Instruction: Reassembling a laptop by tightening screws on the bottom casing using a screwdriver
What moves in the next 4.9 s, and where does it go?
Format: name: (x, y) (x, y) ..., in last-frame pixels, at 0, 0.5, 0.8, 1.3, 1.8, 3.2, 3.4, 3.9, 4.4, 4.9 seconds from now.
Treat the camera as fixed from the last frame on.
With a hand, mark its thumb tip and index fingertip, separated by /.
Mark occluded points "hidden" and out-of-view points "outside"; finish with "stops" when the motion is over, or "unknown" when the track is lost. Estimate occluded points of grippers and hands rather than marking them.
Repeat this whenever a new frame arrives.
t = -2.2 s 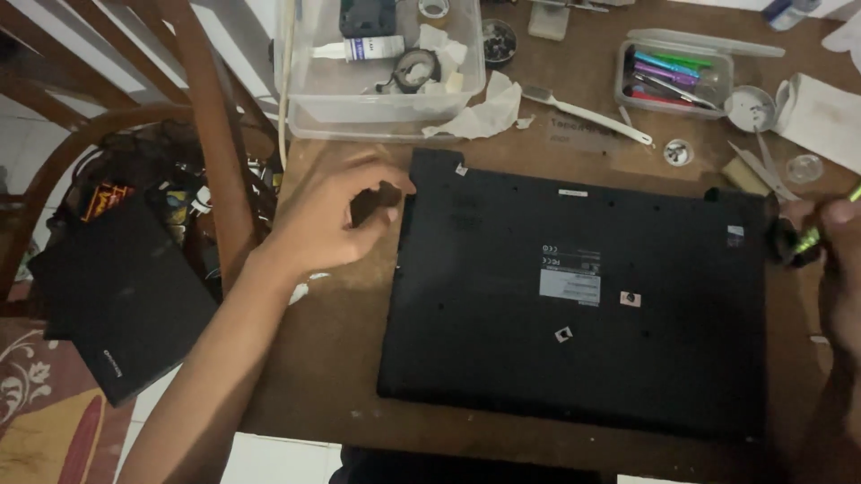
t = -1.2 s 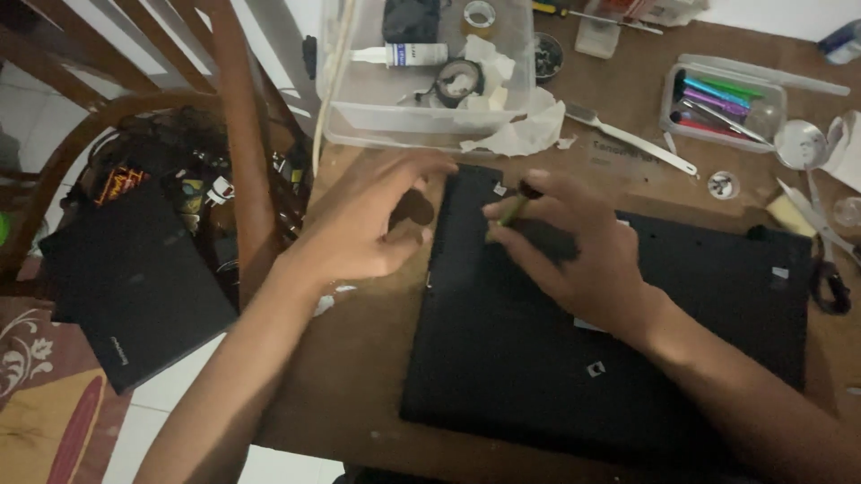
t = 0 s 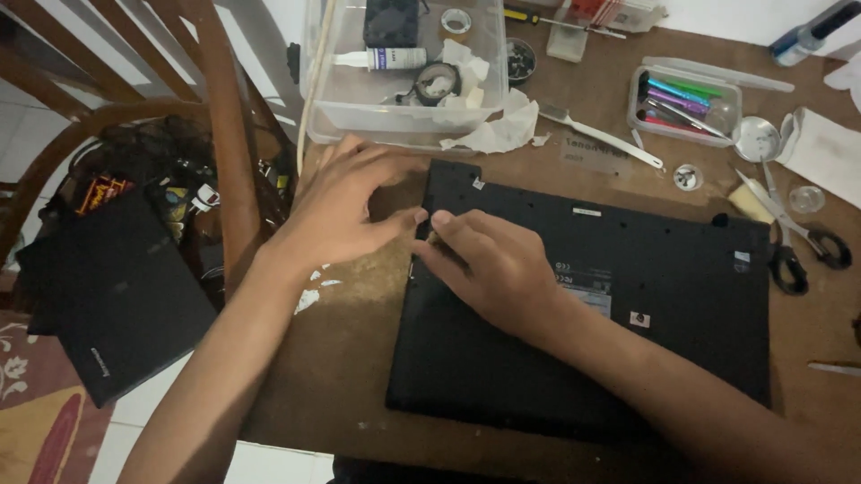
green precision screwdriver: (430, 233) (426, 240) (423, 240) (419, 240) (415, 240) (419, 229) (422, 233) (422, 230) (425, 230) (426, 238)
left hand: (417, 222)/(424, 172) (417, 213)/(429, 160) (419, 211)/(432, 159) (413, 213)/(433, 148) (417, 218)/(429, 163) stops
right hand: (424, 248)/(430, 222) (418, 241)/(417, 232) (410, 245)/(404, 231) (411, 250)/(404, 232) (418, 259)/(405, 222) (422, 252)/(416, 213) (428, 254)/(424, 213) (428, 254)/(427, 208) (432, 247)/(429, 202) (427, 258)/(428, 216)

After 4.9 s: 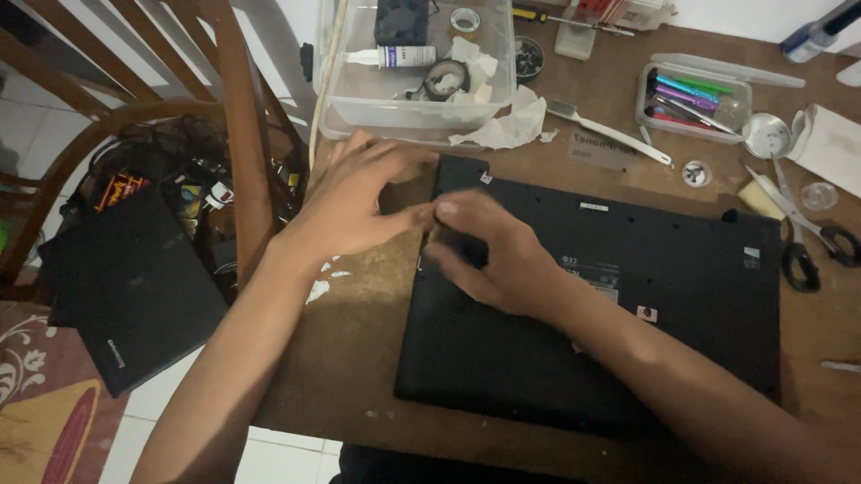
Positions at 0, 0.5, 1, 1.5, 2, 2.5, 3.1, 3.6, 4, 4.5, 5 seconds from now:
green precision screwdriver: (435, 229) (438, 216) (440, 213) (516, 182) (582, 191) (571, 206) (555, 220) (558, 225) (568, 216) stops
right hand: (435, 250)/(436, 206) (447, 237)/(448, 180) (443, 242)/(445, 185) (497, 209)/(556, 132) (547, 212)/(610, 163) (541, 229)/(601, 186) (544, 240)/(571, 192) (542, 239)/(576, 210) (549, 234)/(592, 190) (535, 251)/(583, 197) (551, 239)/(588, 198)

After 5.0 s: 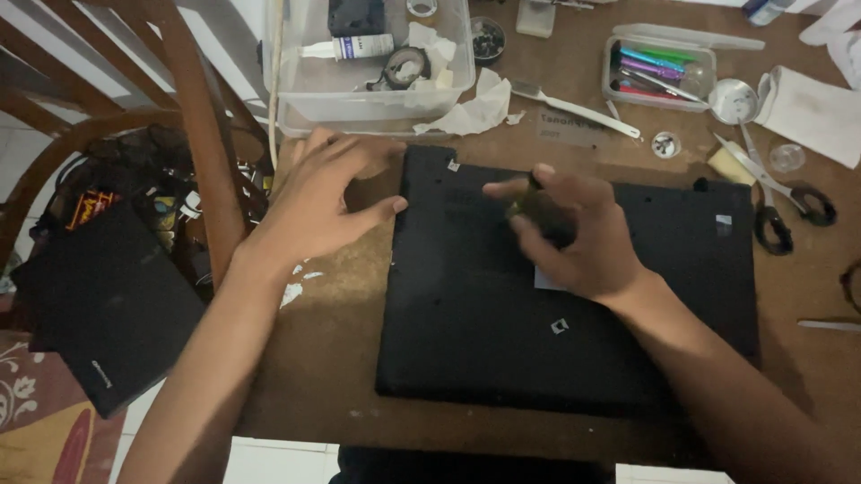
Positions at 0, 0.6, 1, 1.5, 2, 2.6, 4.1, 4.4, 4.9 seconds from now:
green precision screwdriver: (522, 198) (525, 194) (527, 195) (526, 194) (526, 192) (526, 193) (527, 189) (516, 209) outside
left hand: (406, 203)/(406, 156) (405, 202)/(403, 155) (406, 203)/(403, 155) (406, 204)/(383, 179) (405, 205)/(403, 153) (406, 203)/(401, 154) (486, 220)/(491, 211) (482, 227)/(483, 217) (437, 199)/(426, 187)
right hand: (515, 223)/(542, 178) (507, 229)/(550, 164) (527, 220)/(545, 176) (523, 217)/(547, 162) (526, 216)/(549, 158) (516, 224)/(549, 165) (517, 213)/(501, 194) (490, 225)/(487, 217) (817, 147)/(824, 157)

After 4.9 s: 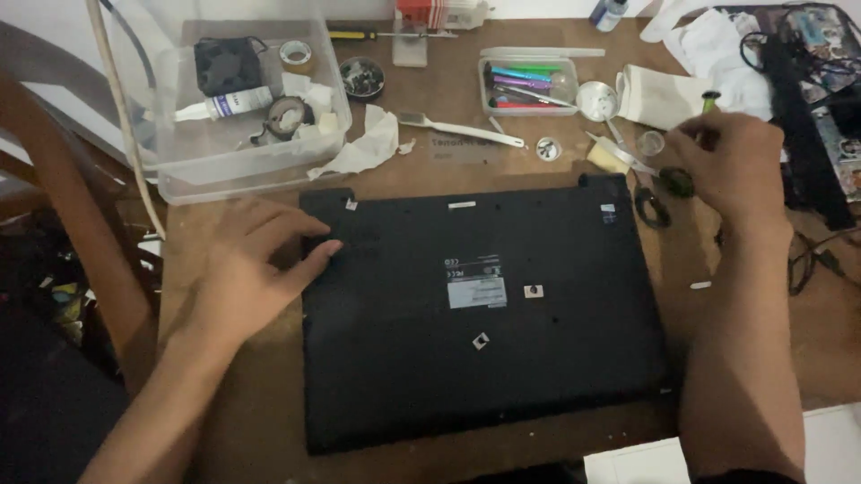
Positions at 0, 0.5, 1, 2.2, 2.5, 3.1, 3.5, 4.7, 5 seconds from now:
green precision screwdriver: (708, 116) (694, 126) (525, 198) (300, 250) (295, 249) (289, 263) (288, 274) (288, 274) (294, 263)
small clear plastic cup: (651, 142) (650, 145) (474, 218) (241, 320) stops
left hand: (335, 243)/(322, 233) (328, 242)/(318, 230) (337, 269)/(329, 239) (265, 329)/(267, 308) (278, 330)/(279, 291) (298, 345)/(282, 295) (298, 349)/(280, 286) (281, 329)/(280, 293) (282, 332)/(279, 295)
right hand: (673, 134)/(681, 141) (651, 139)/(666, 132) (486, 227)/(481, 214) (296, 271)/(302, 209) (300, 269)/(292, 214) (307, 281)/(284, 233) (303, 286)/(274, 240) (305, 290)/(271, 243) (311, 281)/(292, 220)

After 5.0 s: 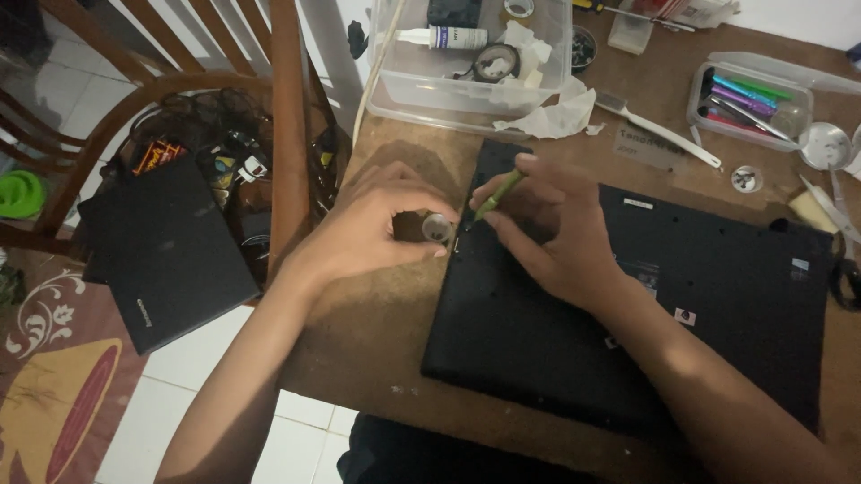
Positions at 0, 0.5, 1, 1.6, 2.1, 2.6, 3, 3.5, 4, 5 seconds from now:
green precision screwdriver: (496, 196) (499, 190) (619, 163) (489, 224) (477, 232) (482, 232) (489, 242) (487, 238) (479, 237) (484, 242)
left hand: (442, 256)/(454, 222) (459, 241)/(460, 227) (437, 234)/(443, 223) (451, 319)/(447, 261) (446, 326)/(466, 229) (448, 344)/(461, 227) (447, 340)/(472, 219) (442, 335)/(467, 200) (429, 328)/(456, 214) (430, 325)/(456, 216)
right hand: (496, 220)/(522, 155) (489, 214)/(529, 160) (588, 198)/(672, 128) (479, 251)/(510, 194) (467, 259)/(489, 208) (483, 255)/(504, 206) (479, 261)/(507, 217) (482, 261)/(506, 208) (483, 251)/(501, 208) (481, 259)/(509, 220)

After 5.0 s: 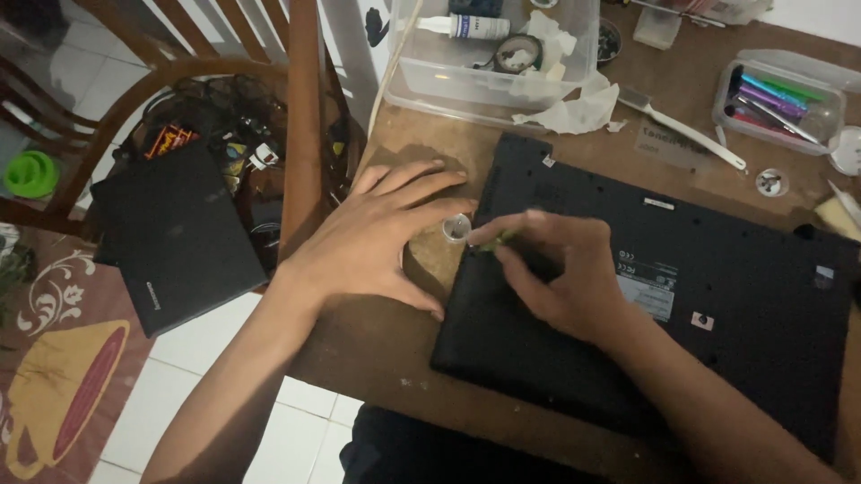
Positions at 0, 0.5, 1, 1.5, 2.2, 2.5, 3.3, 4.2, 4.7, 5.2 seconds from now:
green precision screwdriver: (503, 237) (512, 229) (496, 231) (508, 235) (500, 235) (497, 238) (489, 234) (551, 204) (615, 186) (570, 266)
left hand: (441, 319)/(472, 209) (442, 320)/(475, 208) (441, 320)/(475, 208) (443, 319)/(478, 208) (441, 319)/(477, 209) (444, 319)/(475, 210) (441, 319)/(473, 209) (482, 269)/(475, 237) (460, 243)/(464, 223) (475, 339)/(495, 225)
right hand: (498, 254)/(533, 214) (502, 246)/(536, 201) (494, 250)/(516, 206) (494, 255)/(527, 220) (494, 255)/(521, 211) (497, 257)/(516, 206) (491, 251)/(511, 205) (525, 233)/(601, 178) (572, 204)/(685, 160) (542, 294)/(601, 233)

